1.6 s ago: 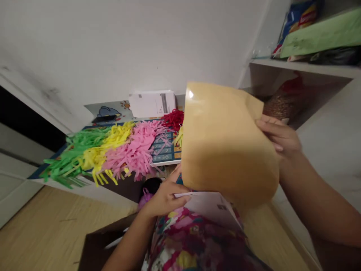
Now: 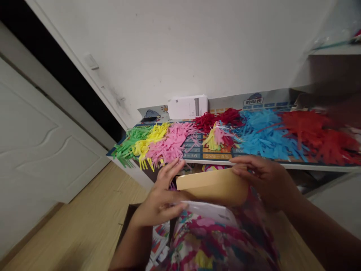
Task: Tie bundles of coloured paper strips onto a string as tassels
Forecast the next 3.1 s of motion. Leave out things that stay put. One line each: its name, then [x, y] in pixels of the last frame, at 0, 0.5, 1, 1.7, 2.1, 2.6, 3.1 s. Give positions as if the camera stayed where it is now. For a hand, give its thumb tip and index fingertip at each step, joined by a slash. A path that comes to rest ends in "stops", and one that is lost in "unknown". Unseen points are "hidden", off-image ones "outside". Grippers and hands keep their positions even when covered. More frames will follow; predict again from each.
yellow sticker backing sheet: [213, 187] [211, 185] [201, 181] [201, 161] [197, 158] stops
white printed packaging card: [210, 214] [211, 208] [208, 203] [203, 191] [208, 175] [210, 177] [212, 177]
left hand: [184, 202]/[190, 201] [200, 195]/[203, 201] [196, 193]/[200, 197] [192, 177]/[195, 182] [193, 174]/[196, 177] stops
right hand: [236, 167]/[230, 162] [214, 177]/[209, 175] [210, 178]/[205, 181] [242, 159]/[240, 167] [200, 175]/[204, 178] [200, 173]/[202, 177] [201, 173]/[206, 174]

